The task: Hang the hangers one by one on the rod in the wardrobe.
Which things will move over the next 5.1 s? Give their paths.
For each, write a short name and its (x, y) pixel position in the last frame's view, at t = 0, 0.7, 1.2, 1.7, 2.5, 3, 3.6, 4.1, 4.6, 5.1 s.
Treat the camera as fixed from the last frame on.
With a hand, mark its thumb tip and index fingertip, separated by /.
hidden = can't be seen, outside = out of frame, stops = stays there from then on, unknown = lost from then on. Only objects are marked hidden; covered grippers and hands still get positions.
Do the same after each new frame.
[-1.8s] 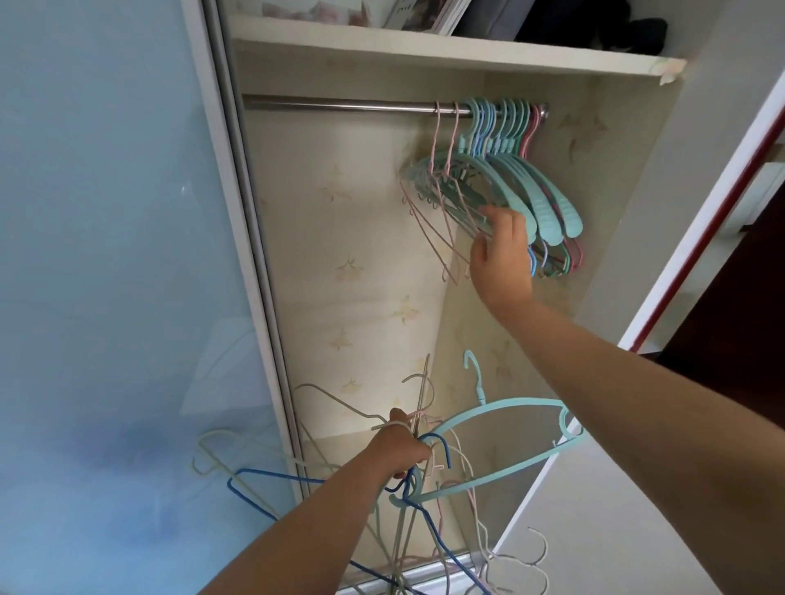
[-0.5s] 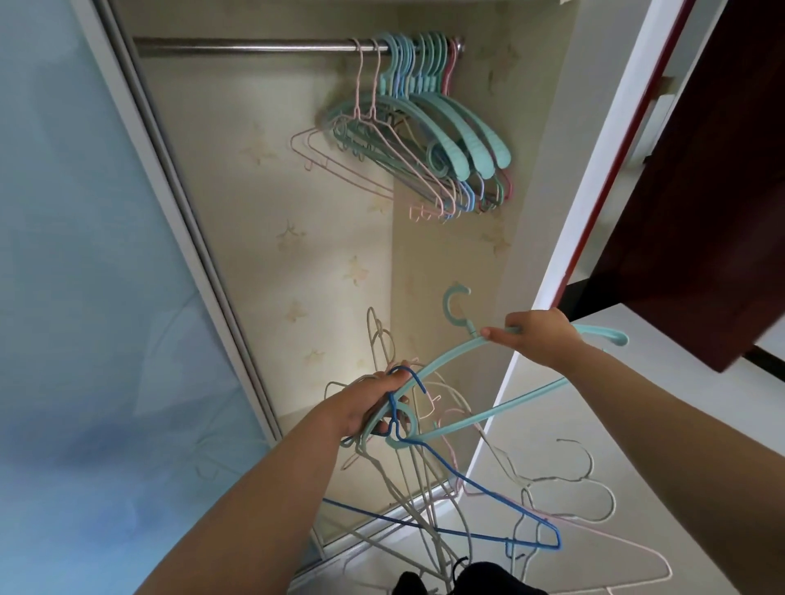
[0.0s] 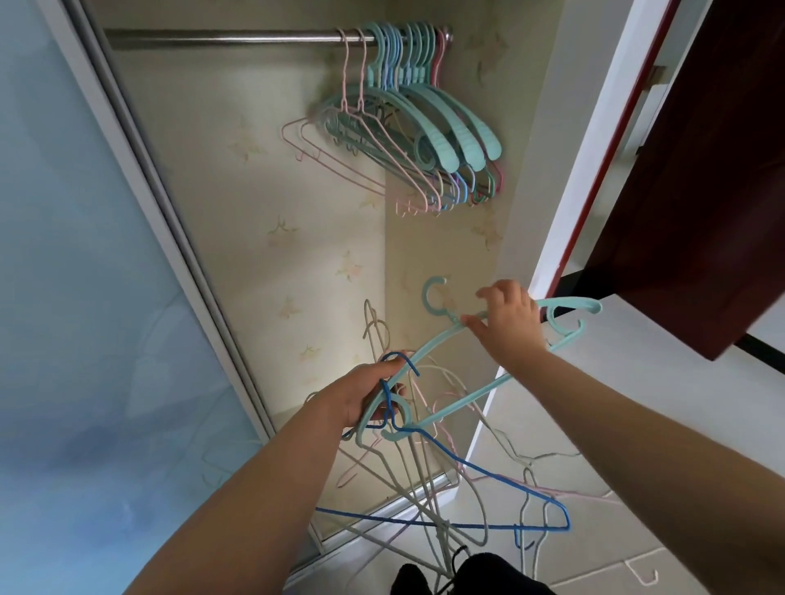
bunch of tangled hangers: (417, 460) (421, 458) (424, 452) (423, 450) (435, 453) (464, 470) (475, 477) (422, 496) (407, 506) (416, 505)
teal plastic hanger: (472, 356) (475, 344) (475, 350) (479, 342) (480, 342) (511, 337) (505, 324) (521, 402) (534, 539) (538, 515)
left hand: (405, 359)/(405, 382) (418, 375)/(424, 385) (416, 381)/(412, 383) (417, 364)/(412, 372) (423, 348)/(414, 370) (456, 356)/(446, 374) (454, 385)/(459, 396) (445, 431)/(427, 419) (450, 493)/(433, 461) (439, 470)/(435, 449)
right hand: (461, 313)/(476, 302) (424, 381)/(428, 384) (431, 387)/(428, 386) (440, 391)/(434, 391) (487, 423)/(477, 440) (484, 406)/(489, 421) (466, 400)/(480, 392) (497, 499)/(512, 494) (474, 458)/(458, 431) (448, 425)/(460, 424)

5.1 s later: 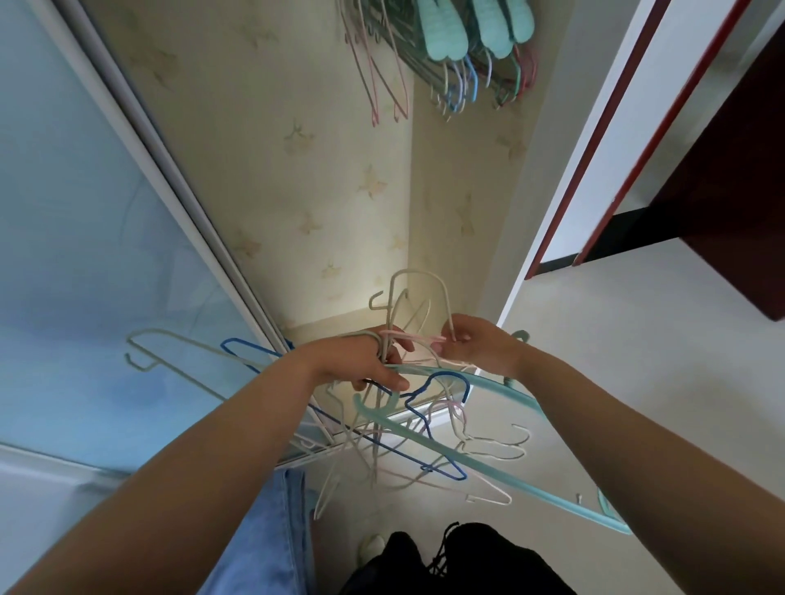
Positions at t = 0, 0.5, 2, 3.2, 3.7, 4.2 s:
bunch of tangled hangers: (380, 411) (372, 402) (376, 398) (364, 405) (378, 409) (362, 379)
teal plastic hanger: (497, 436) (476, 406) (462, 446) (451, 439) (474, 448) (471, 410)
pink wire hanger: (435, 374) (432, 364) (483, 375) (513, 377) (513, 353) (547, 332)
left hand: (408, 384)/(407, 365) (419, 371)/(412, 345) (405, 393)/(408, 376) (393, 388)/(388, 377) (403, 385)/(398, 376) (396, 367)/(386, 355)
right hand: (426, 345)/(442, 346) (420, 312)/(427, 317) (461, 266)/(442, 275) (600, 286)/(583, 321) (609, 238)/(575, 266) (679, 250)/(645, 264)

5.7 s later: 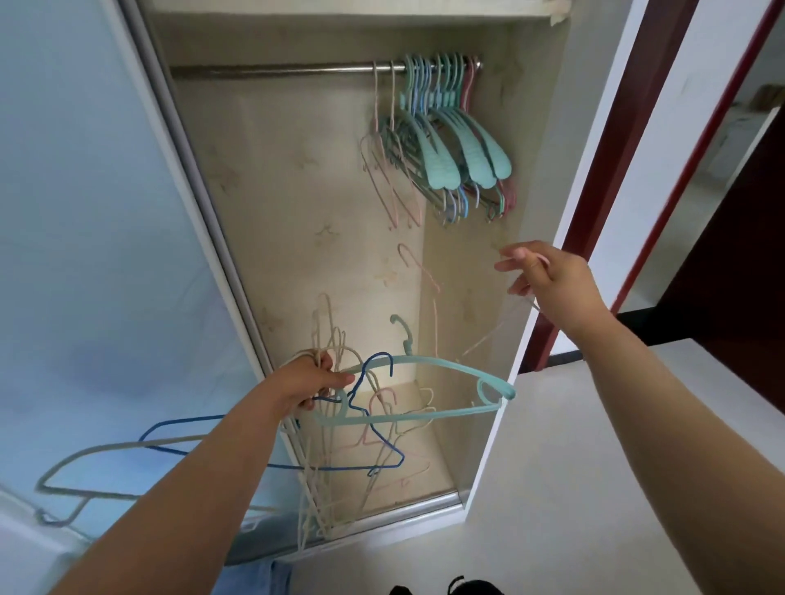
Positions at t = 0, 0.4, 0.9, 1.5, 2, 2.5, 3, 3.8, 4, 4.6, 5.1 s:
bunch of tangled hangers: (331, 423) (322, 400) (299, 363) (304, 380) (321, 413) (333, 421) (339, 431) (356, 449) (355, 444) (339, 420) (338, 405)
teal plastic hanger: (411, 386) (393, 356) (370, 313) (393, 356) (420, 406) (413, 428) (428, 439) (431, 483) (430, 479) (416, 415) (420, 402)
pink wire hanger: (472, 307) (382, 201) (378, 154) (386, 166) (386, 177) stops
white wire hanger: hidden hidden hidden (309, 317) (338, 339) (355, 352) (351, 368) (381, 366) (387, 355) (355, 312) (323, 313)
left hand: (356, 377)/(323, 368) (340, 347)/(308, 345) (323, 306)/(294, 309) (337, 345)/(309, 332) (370, 381)/(350, 360) (381, 410)/(365, 373) (392, 420)/(383, 369) (393, 439)/(376, 423) (390, 437)/(373, 420) (363, 383)/(348, 373) (363, 365)/(359, 306)
right hand: (517, 247)/(502, 251) (450, 160)/(435, 155) (405, 150)/(399, 135) (395, 220)/(386, 192) (335, 304)/(353, 310) (371, 334)/(383, 359) (421, 339)/(419, 353) (462, 335)/(454, 342) (485, 323)/(480, 328) (385, 261)/(395, 269) (346, 277)/(340, 274)

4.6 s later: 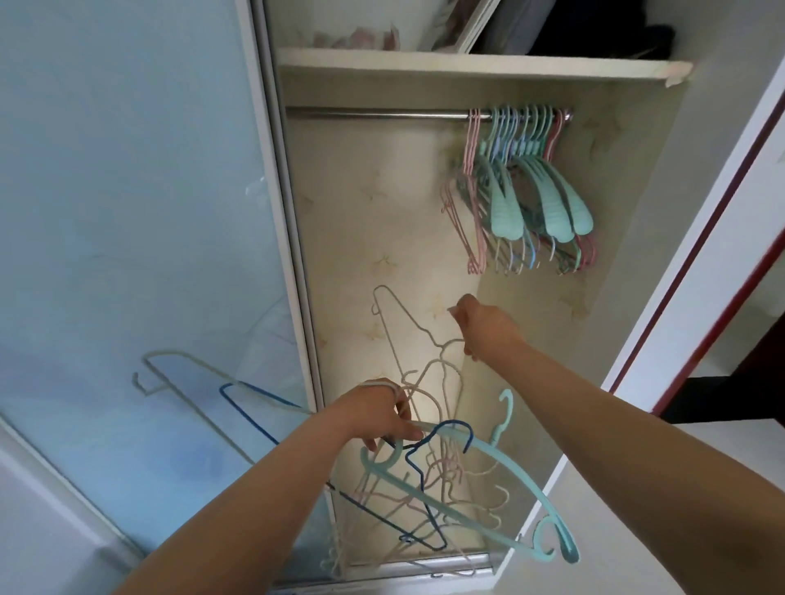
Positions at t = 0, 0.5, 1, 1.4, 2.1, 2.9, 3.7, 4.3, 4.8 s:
bunch of tangled hangers: (392, 472) (391, 454) (403, 454) (392, 423) (373, 401) (394, 454) (422, 500) (422, 485) (426, 485)
teal plastic hanger: (476, 481) (480, 466) (484, 481) (478, 428) (456, 376) (494, 436) (534, 540) (521, 518) (509, 534)
white wire hanger: (417, 356) (388, 356) (409, 371) (421, 302) (462, 208) (463, 223) stops
white wire hanger: hidden hidden hidden hidden (388, 353) (406, 399) (436, 435) (463, 419) (454, 414)
left hand: (421, 435)/(406, 422) (422, 415)/(421, 350) (434, 423)/(441, 365) (422, 394)/(425, 382) (402, 355)/(399, 348) (430, 398)/(429, 388) (464, 458)/(460, 421) (458, 458)/(481, 373) (449, 453)/(466, 394)
right hand: (454, 307)/(462, 315) (416, 321)/(409, 317) (474, 407)/(493, 425) (491, 314)/(499, 333) (478, 208)/(467, 213) (415, 327)/(425, 334) (462, 359)/(452, 374) (495, 376)/(493, 373) (472, 362)/(473, 371)

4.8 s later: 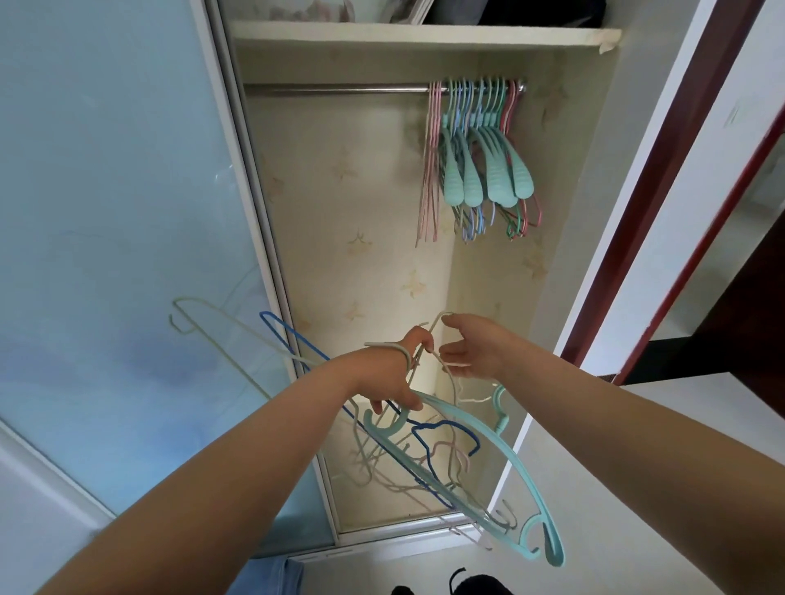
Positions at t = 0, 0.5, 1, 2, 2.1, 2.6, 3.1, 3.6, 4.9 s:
bunch of tangled hangers: (399, 429) (389, 415) (375, 409) (369, 441) (364, 445) (366, 430) (381, 433) (369, 429) (350, 399)
teal plastic hanger: (472, 464) (463, 430) (434, 431) (434, 479) (423, 477) (418, 451) (463, 436) (437, 418) (435, 375)
white wire hanger: (423, 368) (418, 348) (408, 341) (407, 362) (414, 366) (451, 346) (432, 322) (403, 304) (349, 296)
left hand: (418, 400)/(432, 348) (417, 382)/(434, 330) (403, 378)/(419, 324) (393, 411)/(397, 383) (384, 414)/(387, 387) (377, 405)/(376, 368) (402, 388)/(397, 350) (379, 381)/(371, 348) (374, 353)/(363, 327)
right hand: (438, 321)/(441, 331) (440, 304)/(441, 308) (431, 309)/(427, 308) (466, 313)/(468, 308) (467, 330)/(459, 327) (483, 259)/(502, 272) (434, 223)/(447, 230) (419, 239)/(447, 228) (374, 333)/(364, 336)

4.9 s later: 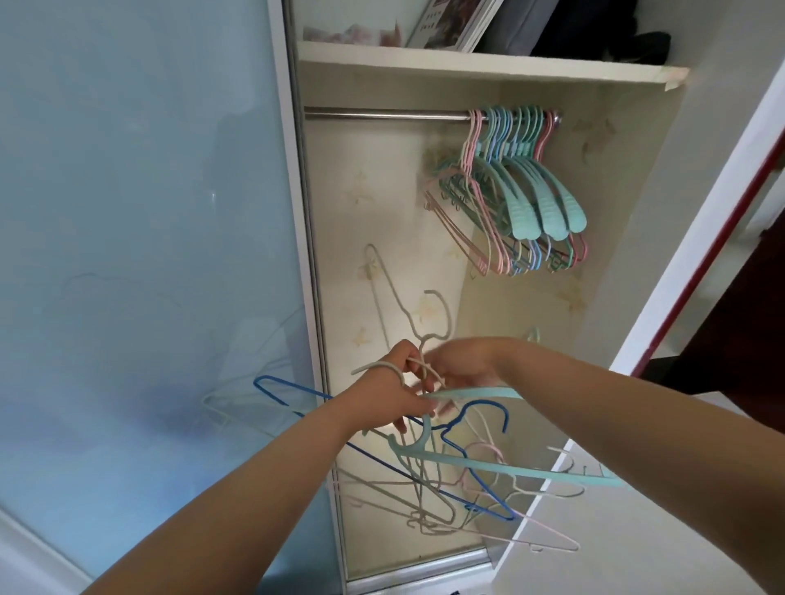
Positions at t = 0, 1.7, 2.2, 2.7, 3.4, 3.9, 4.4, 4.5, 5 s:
bunch of tangled hangers: (411, 460) (394, 385) (402, 416) (404, 451) (399, 480) (388, 450) (404, 418) (406, 401) (402, 331)
teal plastic hanger: (509, 432) (454, 337) (459, 353) (483, 392) (499, 356) (508, 385) (459, 287) (450, 258) (434, 218)
white wire hanger: (411, 343) (473, 211) (469, 219) stops
left hand: (435, 406)/(419, 375) (409, 325)/(386, 305) (415, 342)/(387, 324) (420, 371)/(393, 353) (420, 382)/(400, 390) (412, 351)/(397, 372) (412, 321)/(400, 350) (410, 304)/(400, 328) (383, 260)/(381, 264)
right hand: (423, 378)/(408, 380) (471, 200)/(472, 198) (474, 324)/(477, 315) (462, 352)/(463, 332) (498, 318)/(500, 300) (485, 354)/(487, 332) (464, 259)/(449, 262) (457, 234)/(445, 234) (440, 199)/(438, 193)

